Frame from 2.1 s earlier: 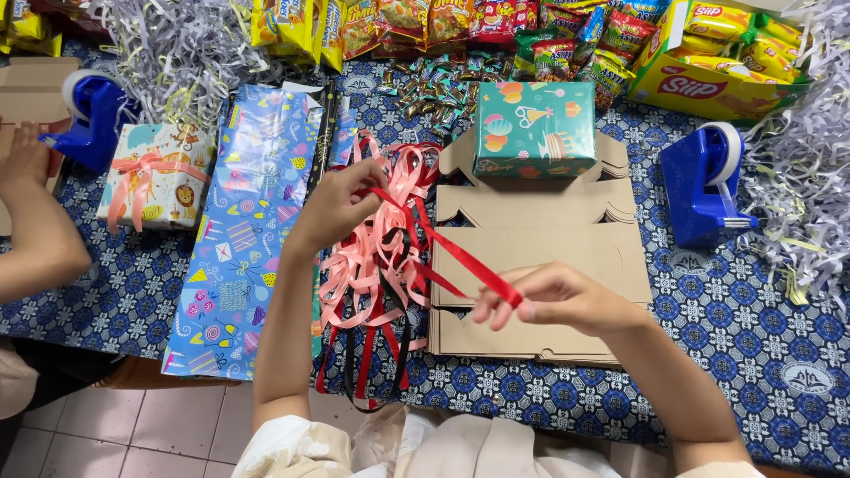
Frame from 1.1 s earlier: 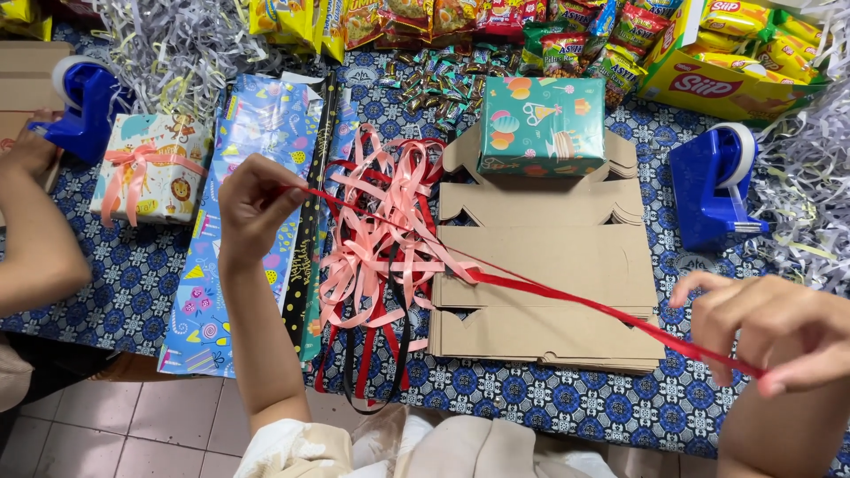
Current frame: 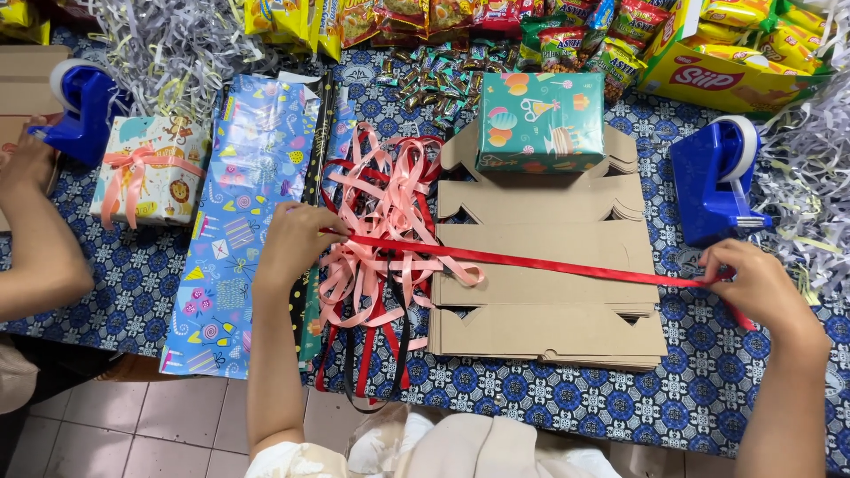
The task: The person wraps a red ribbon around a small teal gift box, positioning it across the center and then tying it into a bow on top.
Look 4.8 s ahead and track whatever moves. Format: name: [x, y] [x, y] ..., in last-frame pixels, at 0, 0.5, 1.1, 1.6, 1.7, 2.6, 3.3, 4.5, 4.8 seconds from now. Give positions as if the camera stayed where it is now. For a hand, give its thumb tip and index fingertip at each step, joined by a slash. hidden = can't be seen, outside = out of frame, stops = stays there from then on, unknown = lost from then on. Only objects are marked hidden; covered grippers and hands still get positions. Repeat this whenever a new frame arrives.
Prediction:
left hand: [343, 234]/[344, 236] [427, 266]/[438, 263] [442, 309]/[434, 302] [498, 317]/[496, 267] [508, 312]/[499, 261] [492, 290]/[490, 251] [491, 293]/[486, 251] [491, 287]/[486, 246] [491, 285]/[487, 244]
right hand: [711, 287]/[711, 288] [631, 270]/[617, 262] [591, 250]/[588, 253] [578, 272]/[584, 249] [564, 284]/[579, 251] [569, 269]/[571, 240] [576, 274]/[597, 245] [622, 280]/[627, 297] [632, 287]/[625, 302]

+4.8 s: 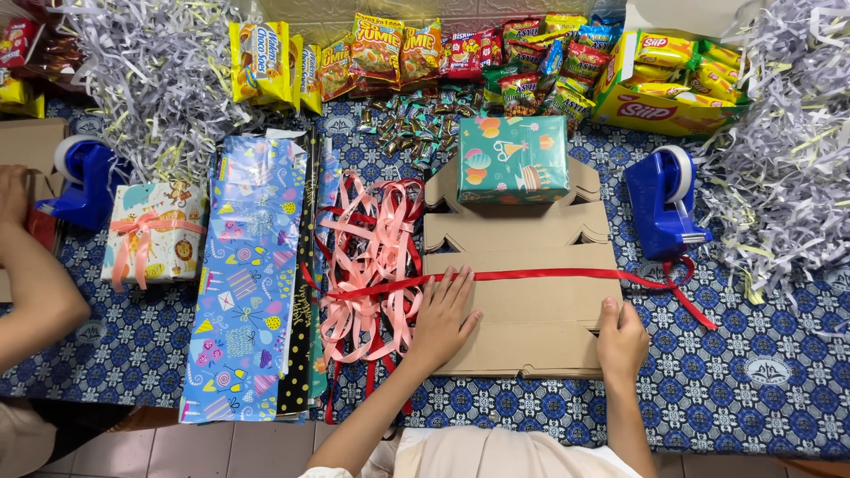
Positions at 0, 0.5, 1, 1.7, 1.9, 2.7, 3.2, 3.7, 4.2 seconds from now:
red ribbon: [515, 274] [517, 273] [512, 273] [512, 273] [512, 273] [512, 273] [512, 273] [512, 273] [465, 274]
teal gift box: [513, 158] [513, 158] [513, 158] [523, 160] [529, 165] [525, 273] [524, 275] stops
left hand: [480, 313]/[474, 274] [479, 310]/[474, 273] [480, 309]/[464, 267] [478, 309]/[476, 274] [478, 309]/[476, 274] [478, 312]/[474, 275] [470, 302]/[465, 274] [458, 298]/[463, 285] [431, 277]/[435, 266]
right hand: [611, 302]/[606, 316] [645, 289]/[650, 299] [570, 192]/[608, 192] [555, 172]/[581, 157] [579, 177]/[589, 161] [557, 218]/[538, 211] [551, 222]/[532, 214] [578, 214]/[564, 201] [581, 276]/[585, 268]

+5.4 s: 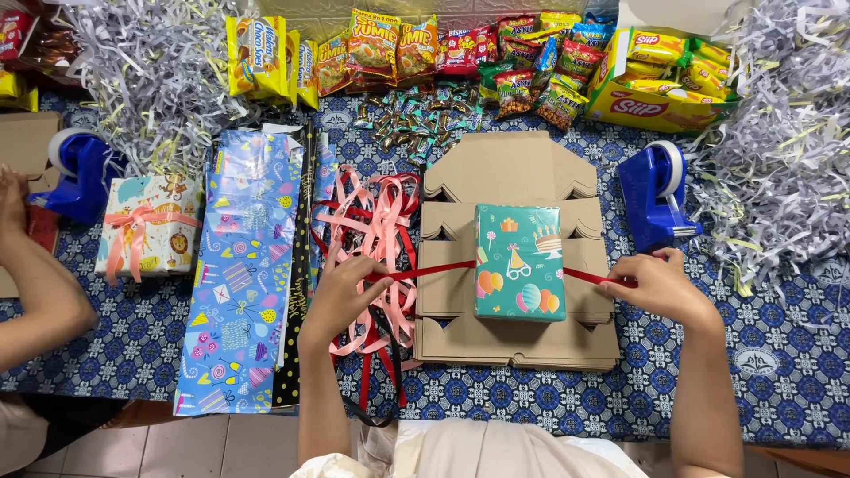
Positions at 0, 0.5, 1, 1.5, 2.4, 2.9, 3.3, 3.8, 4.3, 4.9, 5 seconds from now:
red ribbon: [458, 266] hidden hidden hidden hidden [634, 249] hidden [640, 252] stops
left hand: [394, 279]/[390, 280] [441, 261]/[437, 274] [460, 243]/[491, 258] [551, 257]/[564, 238] [566, 231]/[577, 216] [566, 214]/[581, 189] [573, 222]/[586, 196] [566, 234]/[583, 210] [571, 231]/[588, 207] stops
right hand: [599, 283]/[612, 300] [588, 287]/[591, 294] [597, 249]/[564, 264] [585, 254]/[581, 246] [597, 225]/[665, 161] [590, 213]/[622, 177] [592, 203]/[607, 202] [608, 193]/[611, 197] [629, 179]/[632, 189] [637, 172]/[637, 181] [635, 171]/[637, 181]

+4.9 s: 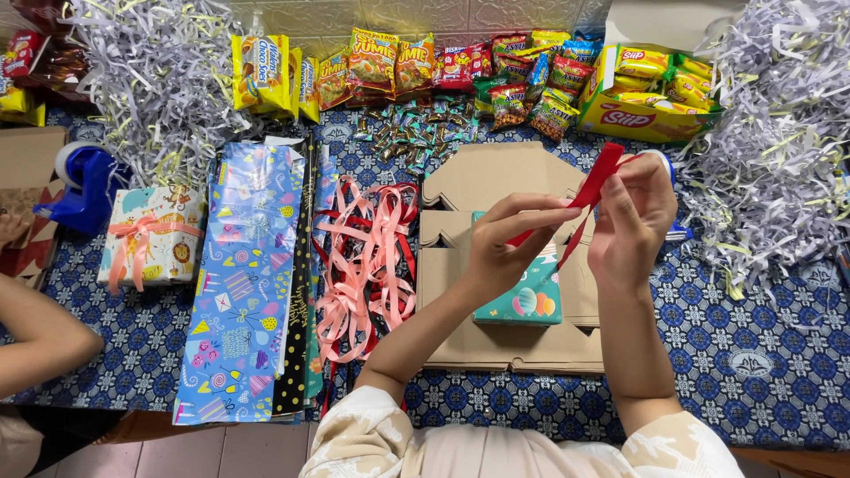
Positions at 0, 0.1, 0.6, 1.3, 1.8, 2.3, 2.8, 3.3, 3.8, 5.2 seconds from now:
red ribbon: [586, 197] [586, 194] [586, 194] [570, 202] [572, 211] [557, 197] [559, 191] [555, 196] [549, 203] [548, 205]
left hand: [560, 229]/[573, 207] [560, 229]/[574, 206] [558, 227]/[571, 204] [574, 215]/[545, 156] [572, 216]/[548, 166] [564, 202]/[540, 165] [556, 194]/[548, 164] [557, 217]/[554, 188] [547, 255]/[558, 242] [539, 220]/[550, 208]
right hand: [618, 173]/[619, 182] [616, 173]/[619, 182] [617, 182]/[621, 188] [553, 185]/[565, 186] [565, 196]/[552, 210] [568, 205]/[556, 210] [540, 216]/[554, 186] [548, 192]/[567, 159] [544, 188]/[563, 158] [552, 160]/[555, 133]

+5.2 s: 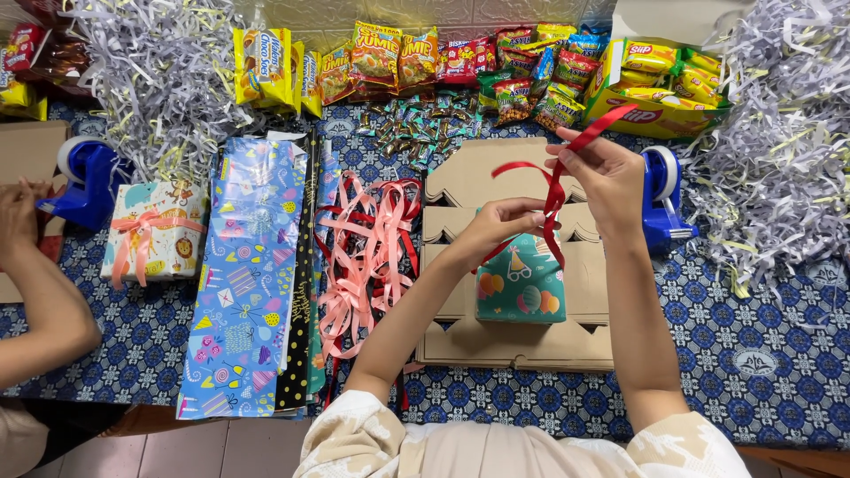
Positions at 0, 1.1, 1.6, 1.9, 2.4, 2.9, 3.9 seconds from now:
red ribbon: [552, 202] [542, 197] [544, 196] [540, 201] [540, 214] [540, 205] [536, 203]
left hand: [544, 217]/[555, 205] [544, 213]/[552, 210] [538, 218]/[546, 202] [535, 212]/[545, 208] [536, 218]/[536, 195] [542, 221]/[530, 182] [538, 213]/[520, 178]
right hand: [558, 156]/[560, 128] [560, 154]/[560, 132] [549, 170]/[549, 150] [543, 174]/[544, 155] [560, 182]/[564, 160] [579, 162]/[615, 114] [542, 225]/[566, 189]

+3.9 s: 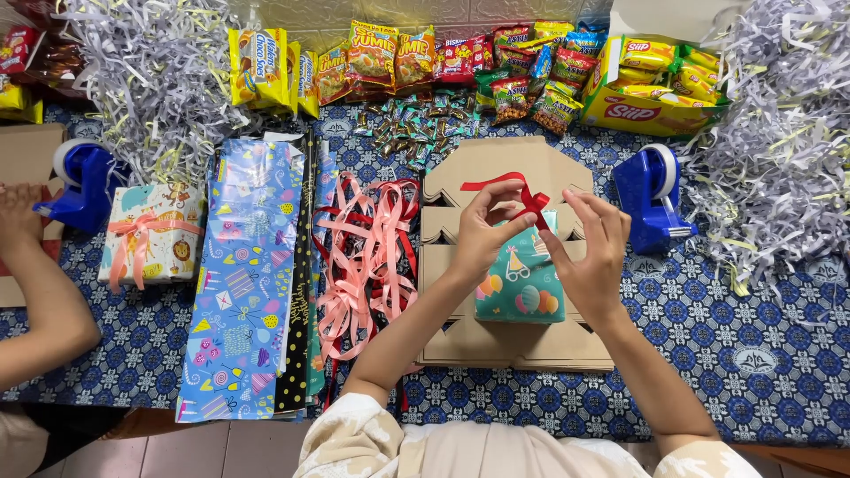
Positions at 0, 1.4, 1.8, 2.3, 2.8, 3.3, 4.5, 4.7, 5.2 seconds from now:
red ribbon: [534, 207] [538, 218] [541, 227] [531, 227] [522, 247] [518, 252] [509, 260] stops
left hand: [536, 217]/[518, 182] [545, 227]/[531, 196] [540, 233]/[542, 209] [496, 242]/[500, 215] [469, 243]/[467, 233] [451, 241]/[449, 233] [467, 234]/[441, 239] [481, 246]/[454, 234] [482, 250]/[465, 226]
right hand: [540, 229]/[564, 193] [533, 246]/[543, 226] [545, 241]/[546, 240] [573, 227]/[574, 223] [596, 233]/[597, 225] [603, 241]/[603, 234] [563, 242]/[561, 235] [532, 245]/[535, 238] [526, 237]/[539, 236]

